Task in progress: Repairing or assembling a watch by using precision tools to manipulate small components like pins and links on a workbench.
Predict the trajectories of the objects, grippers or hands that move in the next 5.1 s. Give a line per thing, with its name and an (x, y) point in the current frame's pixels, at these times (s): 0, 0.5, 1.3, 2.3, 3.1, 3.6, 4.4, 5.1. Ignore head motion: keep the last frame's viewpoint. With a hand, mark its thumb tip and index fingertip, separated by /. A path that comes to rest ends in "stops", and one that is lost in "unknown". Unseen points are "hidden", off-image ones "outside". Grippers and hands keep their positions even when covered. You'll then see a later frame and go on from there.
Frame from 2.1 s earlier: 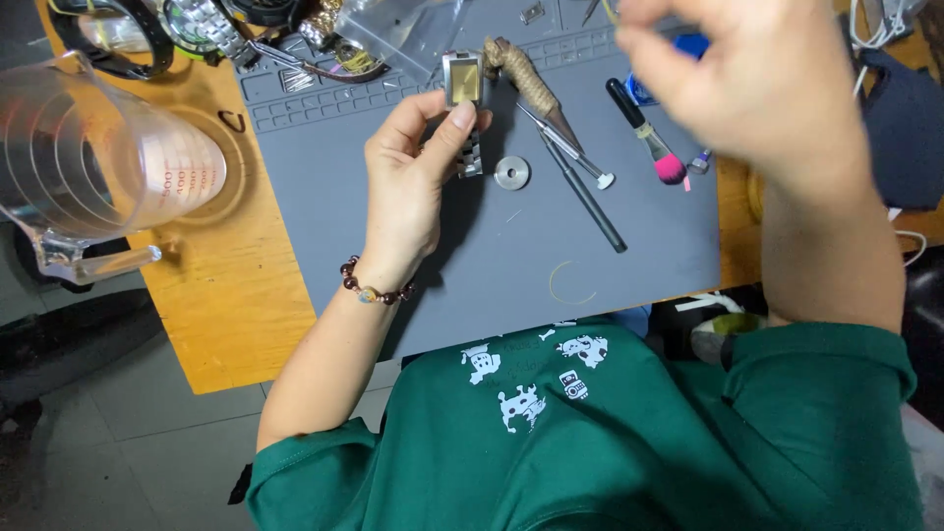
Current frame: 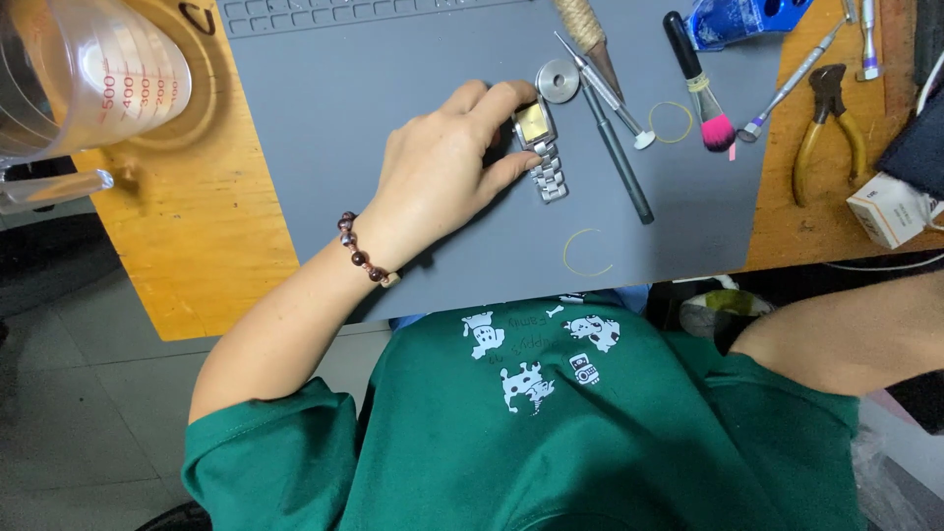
silver watch with gold dial: (540, 145) (531, 183) (546, 149) (566, 125) (558, 119) stops
blue and silver marker pen: hidden (682, 79) (684, 145) (674, 133) (654, 130) stops
left hand: (534, 157)/(529, 101) (543, 160)/(543, 128) (538, 177)/(500, 113) (566, 140)/(552, 73) (557, 132)/(544, 73) stops
right hand: (930, 141)/(910, 161) (549, 122)/(570, 112) (614, 140)/(614, 122) (598, 84)/(617, 84) (581, 73)/(607, 101) (583, 76)/(607, 101) (583, 72)/(605, 100) (583, 68)/(603, 101)

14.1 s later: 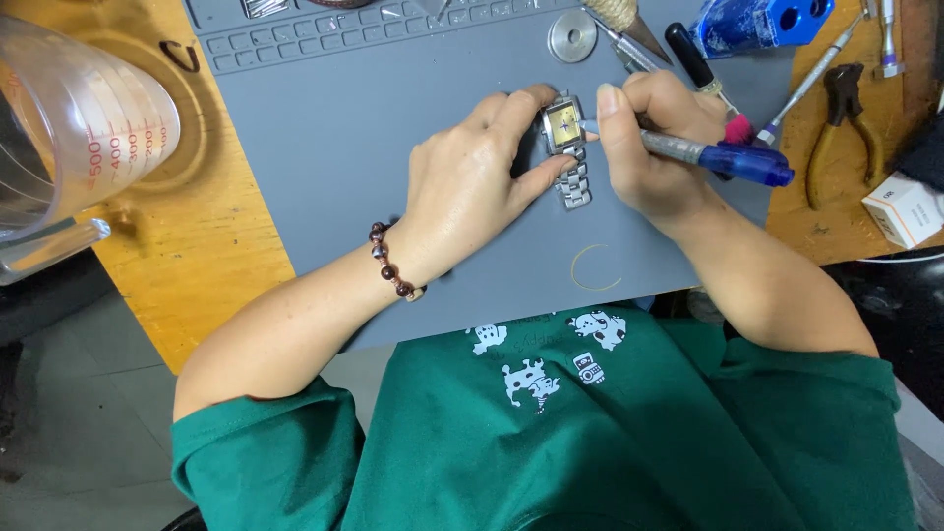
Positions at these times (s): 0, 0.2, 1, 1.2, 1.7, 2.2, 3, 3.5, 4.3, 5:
blue and silver marker pen: (686, 149) (686, 153) (687, 155) (684, 157) (680, 165) (682, 167) (670, 177) (668, 172) (669, 161) (668, 153)
right hand: (609, 92)/(623, 125) (607, 95)/(618, 125) (607, 99)/(619, 129) (606, 104)/(616, 132) (602, 113)/(617, 140) (603, 114)/(619, 141) (591, 123)/(605, 144) (585, 120)/(599, 144) (586, 111)/(605, 140) (587, 107)/(604, 134)

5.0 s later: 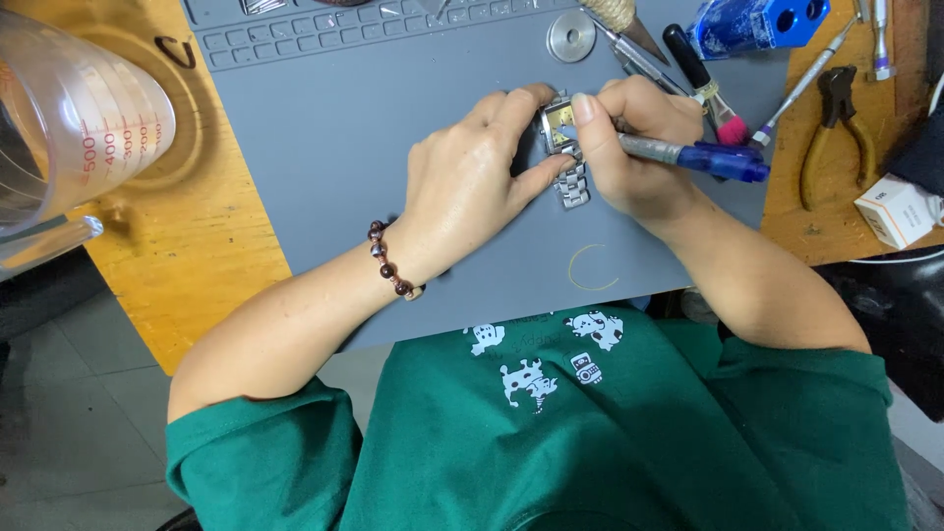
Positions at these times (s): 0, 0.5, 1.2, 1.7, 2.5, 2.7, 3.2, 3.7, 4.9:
blue and silver marker pen: (664, 150) (667, 143) (669, 136) (690, 129) (841, 182) (784, 184) (762, 166) (688, 178) (862, 71)
blue pen cap: hidden hidden hidden hidden (505, 189) (516, 194) (502, 209) (541, 168) outside
left hand: (566, 161)/(543, 98) (567, 160)/(545, 98) (568, 160)/(545, 98) (566, 164)/(544, 100) (592, 254)/(580, 227) (602, 279)/(603, 249) (556, 295)/(566, 273) (598, 227)/(606, 197) (543, 87)/(546, 61)
right hand: (583, 104)/(600, 132) (586, 93)/(598, 119) (583, 87)/(597, 120) (613, 79)/(606, 114) (811, 206)/(770, 199) (792, 234)/(805, 192) (749, 197)/(771, 163) (638, 204)/(636, 191) (556, 151)/(622, 91)

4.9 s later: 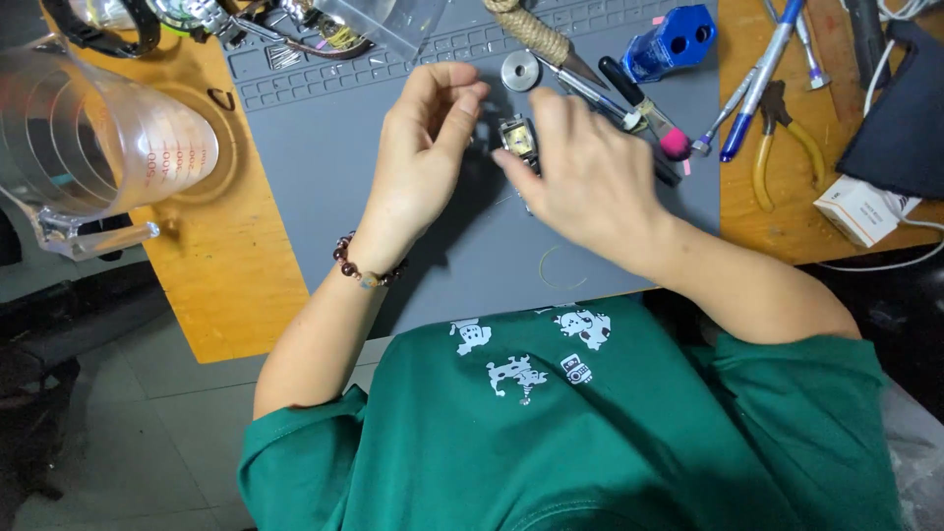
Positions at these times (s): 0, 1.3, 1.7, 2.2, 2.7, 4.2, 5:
silver watch with gold dial: (521, 150) (498, 137) (468, 130) (470, 132) (471, 130) (504, 148) (498, 129)
left hand: (470, 98)/(474, 79) (492, 122)/(515, 113) (468, 98)/(489, 99) (469, 103)/(488, 95) (473, 108)/(489, 94) (497, 154)/(524, 147) (481, 147)/(517, 141)
right hand: (499, 152)/(543, 100) outside outside outside unknown

